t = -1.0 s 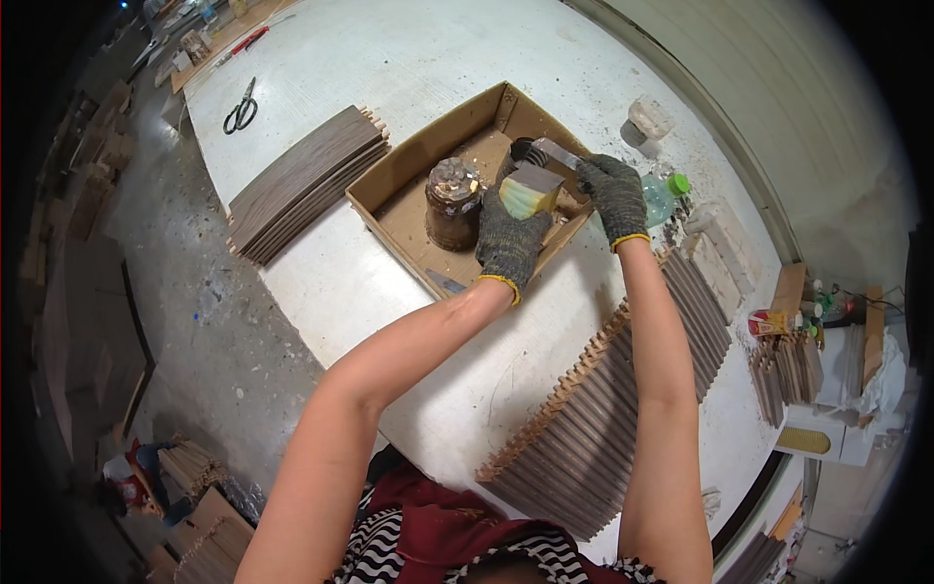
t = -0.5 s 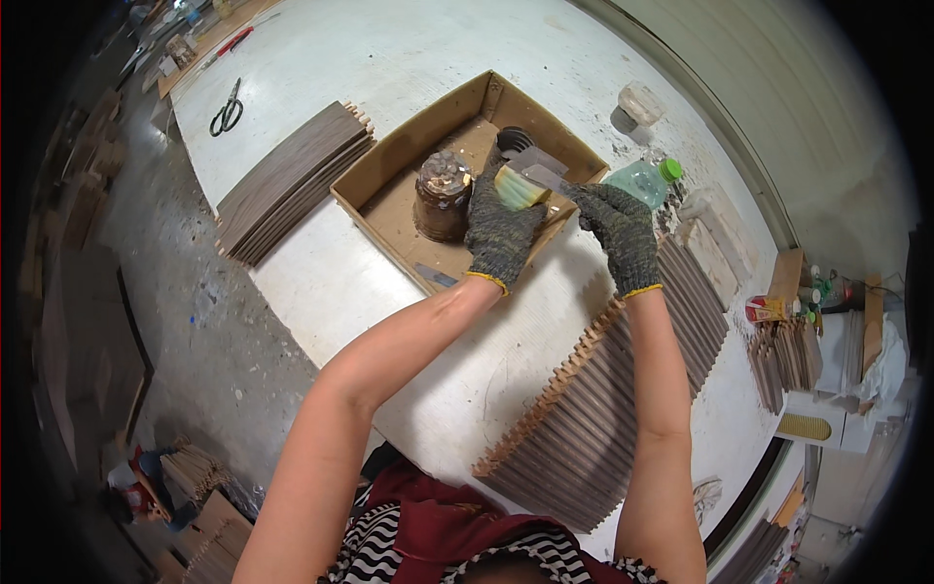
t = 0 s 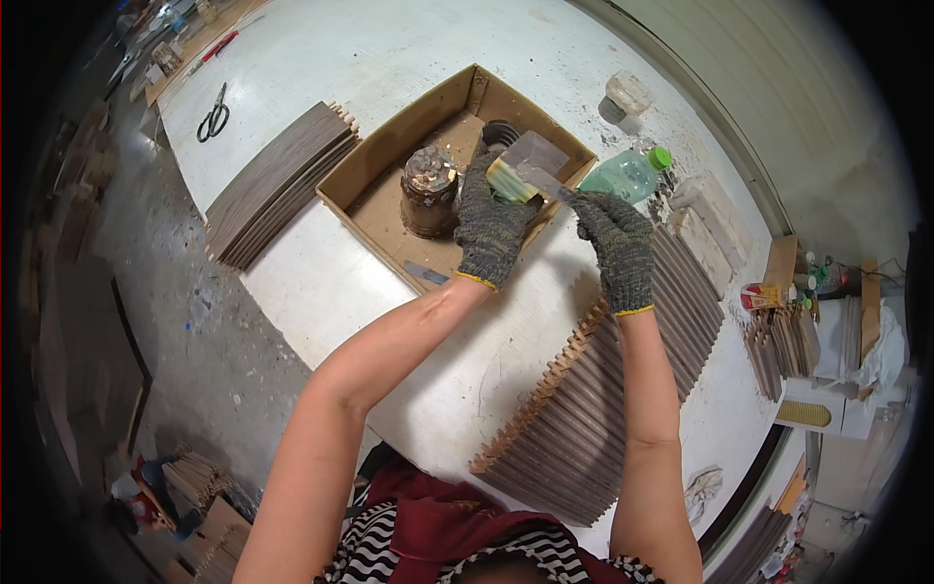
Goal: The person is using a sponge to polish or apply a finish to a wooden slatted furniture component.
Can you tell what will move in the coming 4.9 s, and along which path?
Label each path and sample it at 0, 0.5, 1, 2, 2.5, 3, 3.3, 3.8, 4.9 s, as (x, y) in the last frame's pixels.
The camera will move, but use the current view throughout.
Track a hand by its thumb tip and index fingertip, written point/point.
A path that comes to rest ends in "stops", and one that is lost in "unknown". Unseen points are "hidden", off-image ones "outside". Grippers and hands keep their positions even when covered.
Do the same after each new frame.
yellow-green sponge with brown coating: (525, 166) (533, 168) (540, 171) (502, 179) (500, 180) (503, 176) (502, 175) (503, 173) (524, 165)
flat metal putty blade: (547, 182) (556, 180) (570, 183) (517, 136) (518, 135) (520, 134) (531, 135) (540, 134) (551, 178)
left hand: (543, 194)/(501, 161) (544, 194)/(508, 156) (539, 194)/(515, 153) (525, 204)/(486, 178) (525, 206)/(488, 181) (526, 204)/(487, 181) (525, 203)/(487, 177) (525, 199)/(487, 174) (540, 198)/(501, 156)
right hand: (583, 205)/(577, 196) (587, 202)/(583, 192) (590, 198)/(587, 186) (527, 130)/(537, 128) (503, 132)/(514, 131) (533, 130)/(543, 128) (554, 139)/(561, 136) (561, 144)/(564, 139) (585, 197)/(581, 187)

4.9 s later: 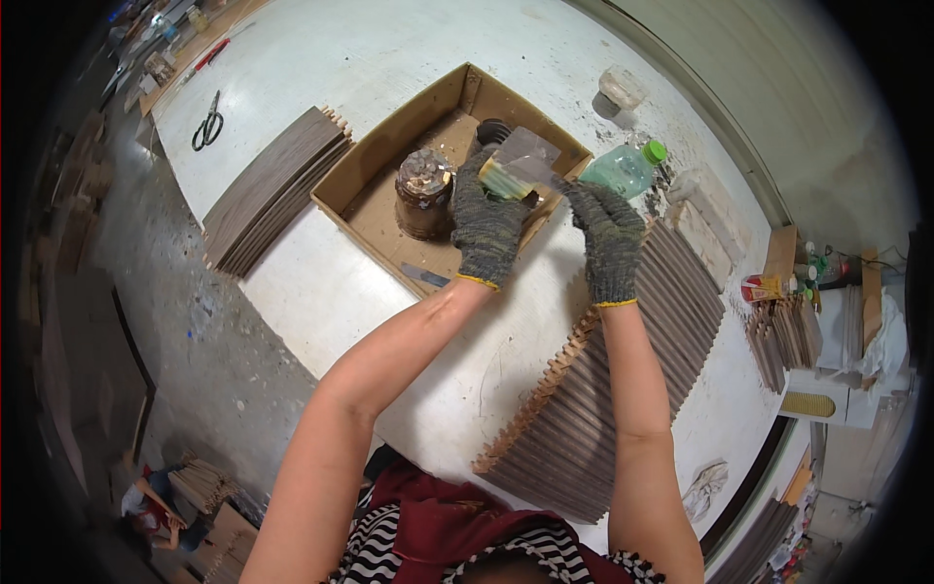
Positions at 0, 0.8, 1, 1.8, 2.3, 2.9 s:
yellow-green sponge with brown coating: (518, 164) (519, 162) (528, 164) (535, 170) (537, 173) (531, 167)
flat metal putty blade: (546, 175) (566, 179) (550, 189) (553, 182) (587, 155) (560, 188)
left hand: (535, 196)/(495, 154) (538, 196)/(496, 155) (541, 194)/(500, 154) (540, 190)/(509, 154) (547, 195)/(514, 157) (536, 200)/(509, 164)
right hand: (580, 193)/(576, 183) (594, 205)/(589, 194) (581, 205)/(577, 193) (585, 203)/(579, 193) (606, 190)/(607, 177) (592, 215)/(595, 203)

